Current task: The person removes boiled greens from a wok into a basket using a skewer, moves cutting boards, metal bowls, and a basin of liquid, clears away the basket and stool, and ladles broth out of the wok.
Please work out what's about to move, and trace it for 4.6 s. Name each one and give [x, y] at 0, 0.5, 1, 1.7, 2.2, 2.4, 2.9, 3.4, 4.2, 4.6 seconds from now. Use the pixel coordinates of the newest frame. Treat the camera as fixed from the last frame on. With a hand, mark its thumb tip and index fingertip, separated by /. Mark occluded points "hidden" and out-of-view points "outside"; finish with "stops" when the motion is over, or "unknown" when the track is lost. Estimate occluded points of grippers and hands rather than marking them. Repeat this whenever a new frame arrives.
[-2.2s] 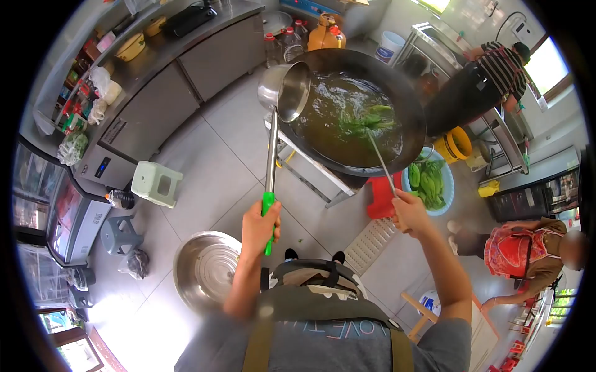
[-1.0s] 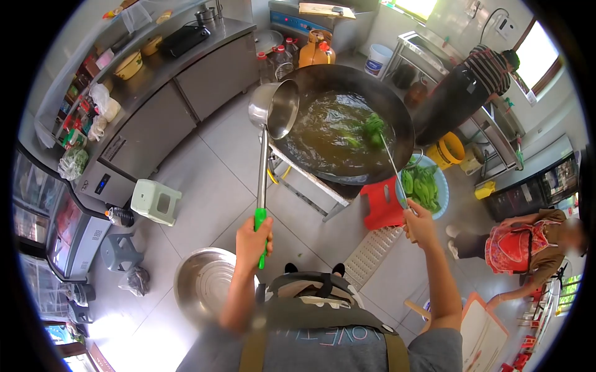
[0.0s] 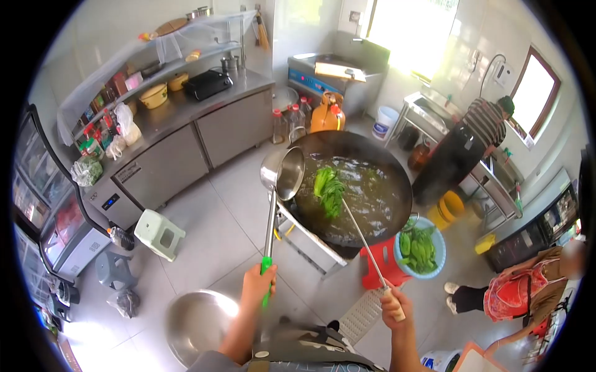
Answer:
steel ladle with green handle: [275, 195] [308, 105] [325, 175] [353, 198] [353, 193] [350, 192] [343, 188] [306, 181] [259, 181] [263, 182]
long metal skewer hook with wooden handle: [368, 249] [391, 252] [438, 257] [438, 275] [440, 284] [444, 287] [451, 282] [418, 233] [373, 207] [361, 240]
bunch of boiled greens: [329, 190] [360, 182] [413, 178] [436, 242] [439, 245] [439, 245] hidden hidden hidden hidden
small bunch of boiled greens: hidden [330, 201] [330, 201] [330, 201] [330, 201] [330, 201] [330, 201] [330, 201] [338, 153] [337, 201]
left hand: [273, 266]/[272, 274] [299, 159]/[297, 170] [315, 231]/[311, 238] [336, 257]/[332, 262] [336, 254]/[333, 259] [333, 253]/[329, 259] [328, 251]/[324, 256] [302, 256]/[299, 264] [261, 256]/[260, 263] [263, 256]/[261, 262]
right hand: [396, 288]/[385, 279] [413, 299]/[403, 288] [452, 304]/[444, 290] [437, 310]/[441, 300] [431, 322]/[437, 313] [437, 321]/[443, 312] [441, 318]/[447, 309] [426, 275]/[426, 266] [395, 242]/[388, 234] [381, 272]/[380, 265]

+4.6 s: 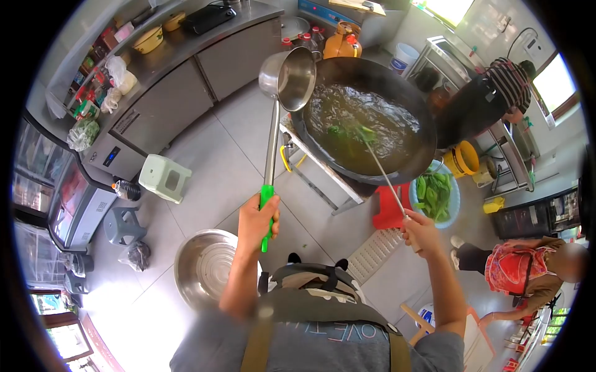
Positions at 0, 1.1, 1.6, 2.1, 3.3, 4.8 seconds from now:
steel ladle with green handle: [277, 106] [304, 122] [369, 145] [411, 176] [430, 188] [430, 183]
long metal skewer hook with wooden handle: [387, 180] [432, 198] [487, 230] [461, 235] [467, 245] [462, 241]
small bunch of boiled greens: [361, 133] [411, 133] [504, 166] [471, 189] [477, 207] [479, 194]
left hand: [277, 197]/[275, 205] [295, 208]/[291, 215] [350, 222]/[347, 227] [392, 246]/[387, 249] [409, 259]/[402, 261] [406, 265]/[401, 267]
right hand: [407, 220]/[405, 211] [448, 249]/[441, 236] [471, 271]/[479, 260] [446, 276]/[454, 266] [452, 281]/[455, 273] [449, 280]/[444, 283]

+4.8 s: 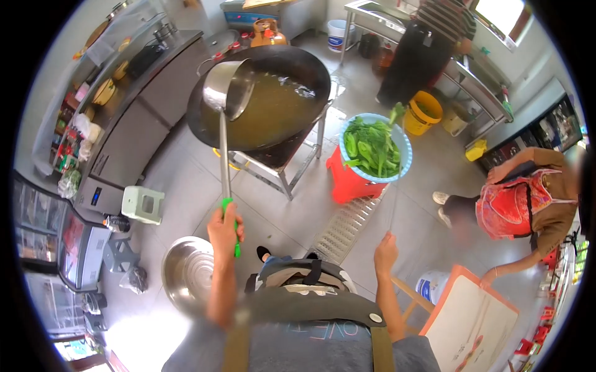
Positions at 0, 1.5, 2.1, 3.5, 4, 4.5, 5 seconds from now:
steel ladle with green handle: [223, 117] [375, 132] [396, 129] [372, 64] [187, 107] [117, 180] [141, 234]
long metal skewer hook with wooden handle: [392, 181] [399, 190] [404, 234] [420, 239] [388, 268] [308, 310] [295, 331]
left hand: [233, 206]/[236, 211] [340, 202]/[338, 209] [347, 185]/[346, 189] [313, 200]/[313, 199] [216, 241]/[222, 248] [176, 283]/[178, 274] [175, 297]/[177, 302]
right hand: [387, 233]/[385, 240] [392, 234]/[392, 239] [394, 243]/[389, 253] [399, 267]/[397, 277] [385, 282]/[384, 294] [305, 324]/[301, 334] [299, 353]/[294, 359]

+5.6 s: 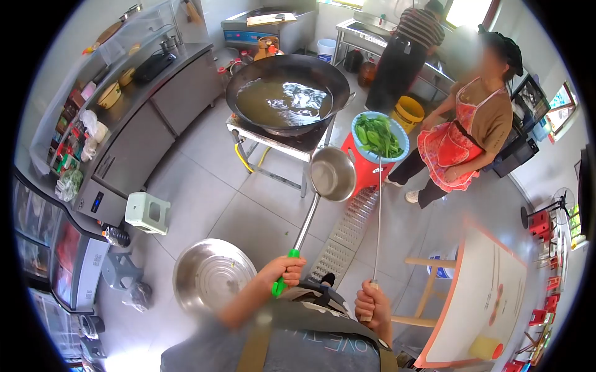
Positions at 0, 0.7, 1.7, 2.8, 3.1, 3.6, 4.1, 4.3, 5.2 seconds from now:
steel ladle with green handle: [319, 195] [291, 221] [241, 93] [271, 111] hidden hidden hidden hidden hidden
long metal skewer hook with wooden handle: [379, 228] [286, 201] [334, 151] [254, 143] [184, 267] outside outside hidden outside
left hand: [303, 260]/[298, 262] [284, 261]/[281, 271] [234, 163]/[229, 156] [252, 160]/[252, 171] [263, 324]/[266, 326] outside outside outside outside
right hand: [368, 285]/[370, 289] [303, 287]/[310, 288] [324, 224]/[329, 226] [302, 205]/[303, 198] [255, 277]/[253, 272] outside outside outside outside

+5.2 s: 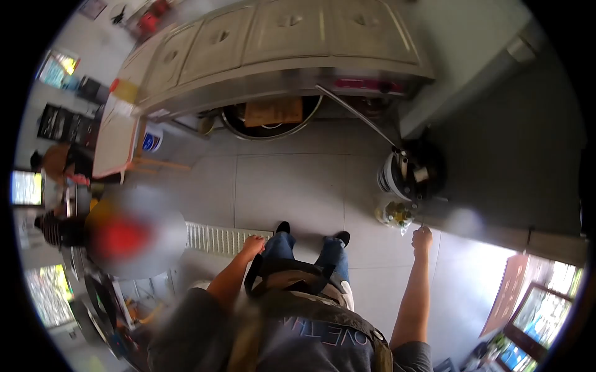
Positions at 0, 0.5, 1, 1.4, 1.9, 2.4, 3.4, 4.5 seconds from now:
long metal skewer hook with wooden handle: [417, 221] [411, 217] [404, 213] [428, 227] [423, 199] [407, 189] hidden hidden
wooden cutting board: [273, 112] [273, 112] [273, 112] [273, 112] [273, 112] [273, 112] [280, 125] [222, 150]
left hand: [264, 240]/[264, 243] [269, 285]/[271, 287] [245, 291]/[247, 292] [269, 270]/[270, 269] [286, 273]/[287, 273] [281, 283]/[284, 286] [267, 222]/[269, 225] [203, 182]/[213, 176]
right hand: [417, 231]/[418, 228] [399, 197]/[400, 198] [397, 221]/[396, 222] [432, 237]/[426, 231] [434, 210]/[432, 212] [413, 207]/[404, 205] [303, 111]/[306, 116] [236, 146]/[238, 148]

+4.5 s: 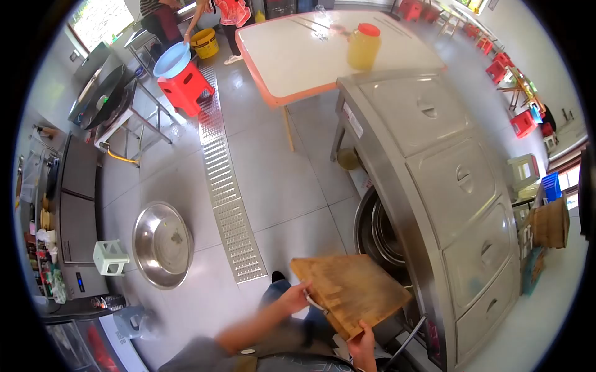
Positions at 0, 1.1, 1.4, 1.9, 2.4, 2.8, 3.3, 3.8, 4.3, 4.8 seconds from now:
wooden cutting board: [350, 292] [404, 119] [418, 111] [397, 115] [399, 127] [399, 127] hidden hidden hidden hidden
stack of nested steel bowls: [384, 232] [384, 232] [384, 232] [384, 232] [384, 232] [384, 232] [389, 234] [360, 247] [312, 252] [259, 253]
left hand: [306, 282]/[316, 284] [374, 135]/[376, 124] [398, 105]/[397, 97] [342, 129]/[341, 134] [225, 279]/[227, 281] [261, 289]/[262, 290] [357, 238]/[352, 238] [314, 263]/[309, 265] [253, 257]/[250, 256] [210, 266]/[209, 269]
right hand: [361, 323]/[357, 314] [450, 170]/[438, 158] [451, 143]/[442, 140] [408, 143]/[399, 148] [360, 216]/[359, 222] [369, 280]/[369, 287] [386, 283]/[383, 284] [409, 292]/[404, 291] [372, 275]/[367, 282] [327, 261]/[326, 267]

